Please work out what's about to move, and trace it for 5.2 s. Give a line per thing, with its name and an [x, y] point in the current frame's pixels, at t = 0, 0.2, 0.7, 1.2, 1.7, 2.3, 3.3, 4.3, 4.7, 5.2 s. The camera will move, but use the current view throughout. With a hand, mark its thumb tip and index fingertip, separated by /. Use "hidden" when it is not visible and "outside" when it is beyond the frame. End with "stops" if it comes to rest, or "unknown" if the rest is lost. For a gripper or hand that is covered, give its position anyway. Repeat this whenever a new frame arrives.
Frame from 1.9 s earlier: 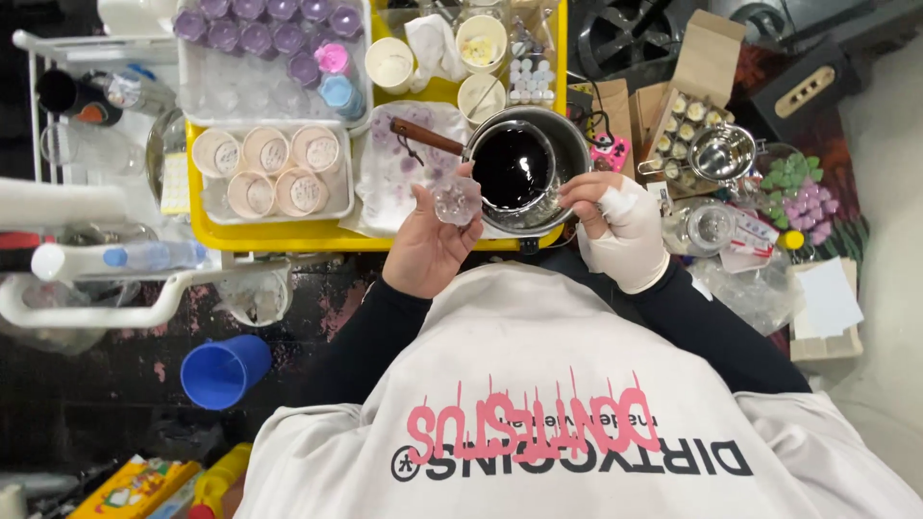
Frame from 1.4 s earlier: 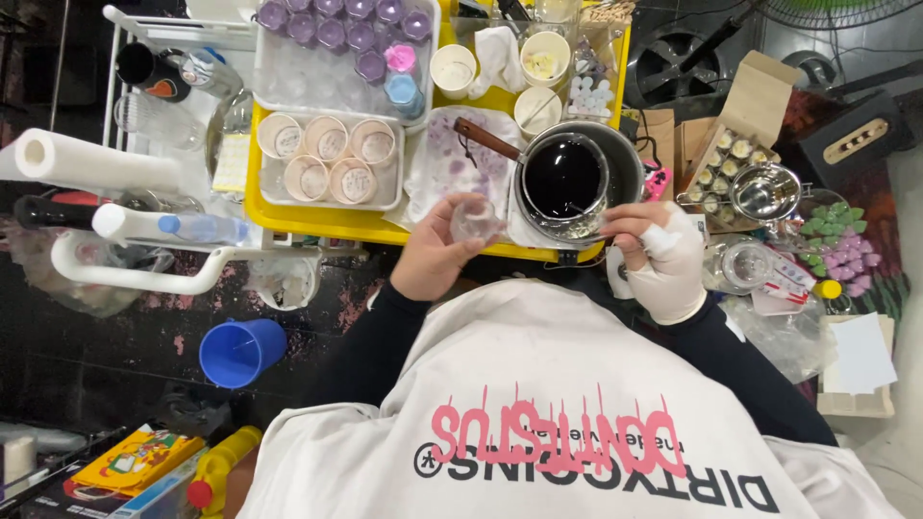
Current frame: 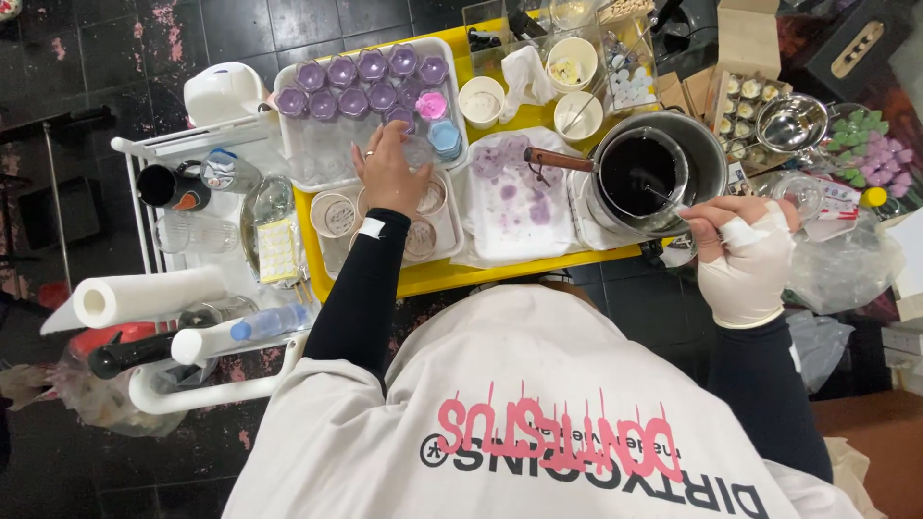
purple-tinted plastic flower mold: hidden hidden hidden [430, 160] [509, 181] [510, 185] [539, 231] [574, 217] [605, 181] [612, 189]
long metal spoon with white-wrapped handle: [672, 203] [691, 202] [702, 200] [711, 213] [717, 205] [743, 200] [732, 185] [749, 150] [746, 184] [719, 217]
left hand: [428, 168]/[405, 128] [429, 168]/[409, 128] [440, 169]/[422, 135] [445, 164]/[430, 141] [525, 200]/[503, 152] [524, 196]/[504, 155] [559, 247]/[520, 205] [592, 234]/[564, 196] [579, 169]/[610, 160] [591, 164]/[618, 158]
right hand: [685, 218]/[686, 220] [716, 218]/[712, 215] [717, 211]/[717, 208] [728, 215]/[727, 221] [730, 214]/[729, 210] [815, 216]/[785, 209] [833, 156]/[801, 154] [872, 99]/[837, 90] outside/[863, 195] [804, 307]/[765, 262]

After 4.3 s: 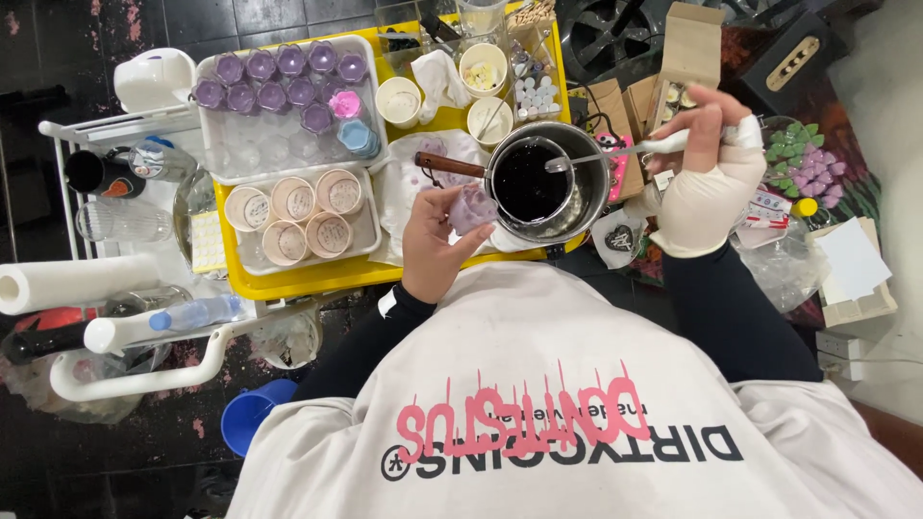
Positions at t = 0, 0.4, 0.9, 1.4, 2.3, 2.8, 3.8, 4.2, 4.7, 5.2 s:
purple-tinted plastic flower mold: [472, 211] [498, 177] [502, 184] [501, 186] [503, 190] [513, 189] [529, 172] [516, 154] [468, 184] [472, 209]
long metal spoon with white-wrapped handle: [617, 153] [601, 182] [559, 210] [542, 215] [538, 207] [541, 202] [556, 191] [563, 188] [583, 195] [601, 188]
left hand: [488, 229]/[462, 189] [472, 163]/[503, 157] [482, 158]/[507, 154] [486, 156]/[503, 145] [473, 145]/[505, 150] [489, 141]/[514, 146] [522, 132]/[534, 134] [501, 109]/[518, 112] [436, 141]/[465, 144] [445, 169]/[470, 172]
right hand: [709, 110]/[689, 100] [742, 226]/[694, 197] [621, 296]/[599, 255] [572, 309]/[568, 264] [563, 269]/[565, 246] [568, 202]/[564, 203] [585, 192]/[577, 192] [586, 201]/[582, 202] [666, 194]/[641, 204] [699, 171]/[668, 171]

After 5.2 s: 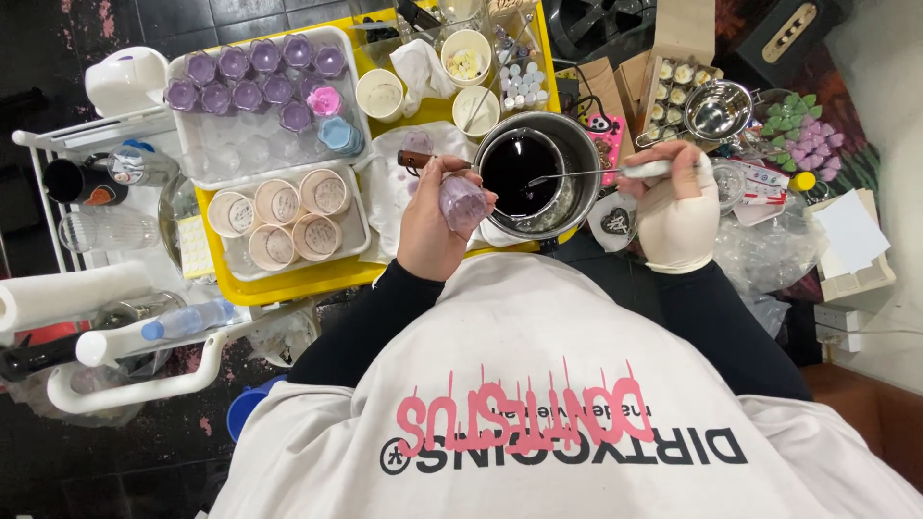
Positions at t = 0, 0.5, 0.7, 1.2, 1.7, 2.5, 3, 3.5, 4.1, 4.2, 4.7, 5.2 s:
purple-tinted plastic flower mold: [463, 203] [464, 211] [465, 212] [479, 178] [499, 171] [508, 166] [511, 155] [511, 161] [518, 149] [518, 147] [493, 142] [468, 170]
long metal spoon with white-wrapped handle: [594, 173] [611, 174] [621, 159] [621, 132] [550, 198] [549, 198] [567, 186] [567, 181] [569, 189] [569, 189] [578, 181] [602, 149]
left hand: [431, 164]/[458, 166] [436, 175]/[458, 174] [434, 176]/[457, 174] [448, 161]/[459, 149] [461, 136]/[491, 133] [472, 129]/[502, 127] [473, 120]/[502, 119] [472, 126]/[500, 125] [496, 117]/[504, 113] [500, 119]/[506, 112] [456, 111]/[477, 106] [423, 142]/[450, 133]
right hand: [695, 150]/[663, 151] [676, 133]/[671, 112] [684, 108]/[680, 87] [755, 90]/[722, 78] [591, 256]/[582, 218] [594, 277]/[592, 241] [615, 267]/[605, 226] [619, 246]/[607, 221] [620, 266]/[605, 233] [618, 270]/[603, 234] [609, 217]/[602, 209] [705, 109]/[679, 142]

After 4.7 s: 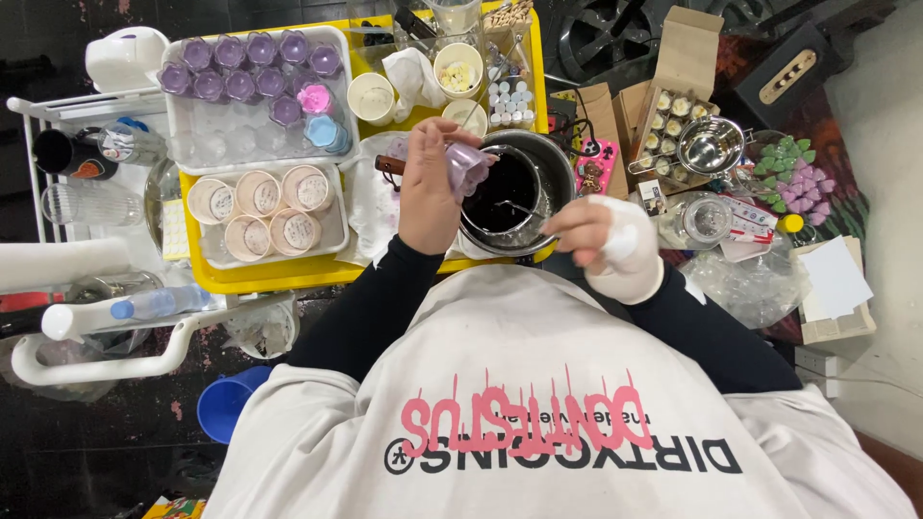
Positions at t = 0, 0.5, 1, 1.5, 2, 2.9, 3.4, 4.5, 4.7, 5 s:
purple-tinted plastic flower mold: [467, 169] [441, 193] [434, 199] [435, 196] [442, 193] [479, 181] [480, 182] [492, 186] [491, 187] [481, 177]
long metal spoon with white-wrapped handle: [542, 218] [574, 185] [560, 174] [564, 172] [576, 183] [526, 216] [517, 223] [514, 232] [512, 241] [526, 237]
left hand: [432, 136]/[454, 132] [397, 162]/[426, 155] [390, 172]/[417, 163] [394, 167]/[421, 160] [406, 158]/[430, 152] [453, 139]/[478, 144] [445, 140]/[477, 151] [467, 144]/[487, 161] [467, 143]/[487, 160] [450, 133]/[481, 150]
right hand: [568, 256]/[564, 246] [672, 158]/[646, 187] [649, 144]/[627, 174] [645, 147]/[630, 178] [665, 164]/[639, 187] [562, 276]/[552, 260] [549, 286]/[546, 268] [528, 304]/[538, 284] [530, 321]/[540, 298] [553, 304]/[556, 289]

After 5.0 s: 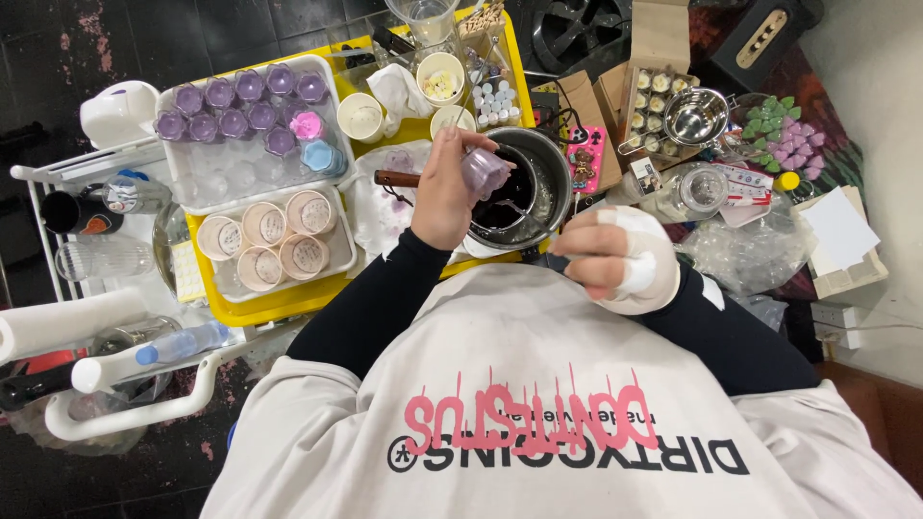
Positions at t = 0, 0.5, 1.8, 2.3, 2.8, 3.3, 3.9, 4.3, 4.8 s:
purple-tinted plastic flower mold: [485, 172] [483, 173] [501, 193] [503, 188] [506, 182] [506, 180] [493, 153] [458, 178] [450, 194]
long metal spoon with white-wrapped handle: [538, 223] [561, 213] [546, 202] [542, 182] [542, 179] [543, 183] [544, 180] [565, 186] [566, 177]
left hand: [449, 133]/[482, 145] [455, 141]/[478, 142] [494, 163]/[498, 141] [498, 154]/[499, 131] [505, 155]/[509, 126] [507, 156]/[508, 121] [491, 134]/[488, 105] [434, 151]/[430, 128] [421, 165]/[422, 141]
right hand: [573, 286]/[574, 271] [647, 290]/[621, 254] [580, 218]/[572, 215] [582, 180]/[570, 182] [581, 178]/[569, 180] [582, 180]/[571, 182] [581, 193]/[573, 194] [634, 168]/[616, 186] [636, 161]/[619, 152]

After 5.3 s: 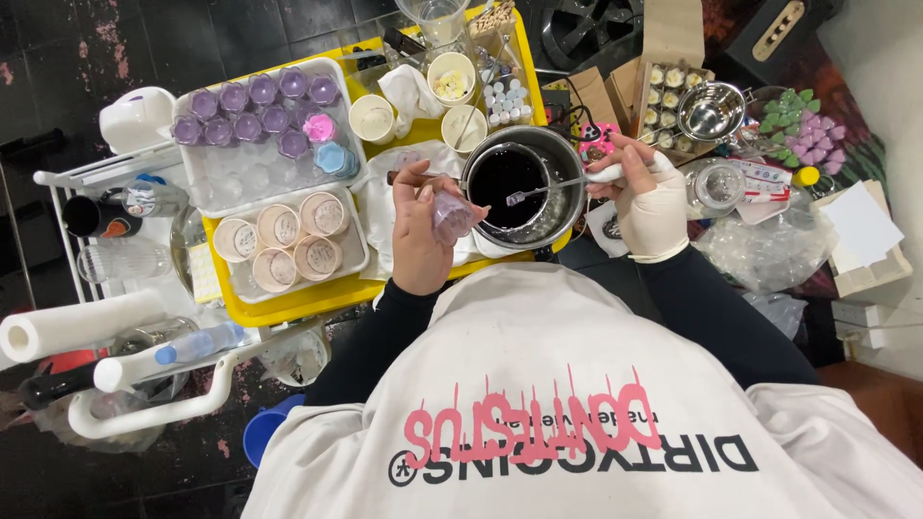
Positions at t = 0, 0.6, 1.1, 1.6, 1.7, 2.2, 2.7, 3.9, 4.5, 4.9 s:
purple-tinted plastic flower mold: [454, 216] [452, 222] [451, 222] [457, 219] [457, 217] [456, 216] [458, 215] [454, 210] [450, 212] [438, 205]
long metal spoon with white-wrapped handle: [570, 183] [586, 182] [566, 174] [557, 216] [559, 218] [569, 184] [556, 208] [570, 186] [588, 187] [595, 175]
left hand: [425, 191]/[428, 166] [425, 200]/[428, 175] [424, 198]/[429, 176] [433, 193]/[436, 171] [433, 192]/[437, 170] [432, 191]/[436, 168] [434, 188]/[438, 166] [433, 183]/[429, 164] [423, 191]/[424, 177] [403, 183]/[423, 184]
right hand: [634, 153]/[615, 139] [647, 128]/[644, 101] [617, 173]/[604, 157] [611, 242]/[593, 246] [606, 243]/[592, 248] [616, 186]/[607, 175] [579, 216]/[572, 193] [595, 198]/[590, 183] [642, 169]/[631, 162] [655, 143]/[651, 120]

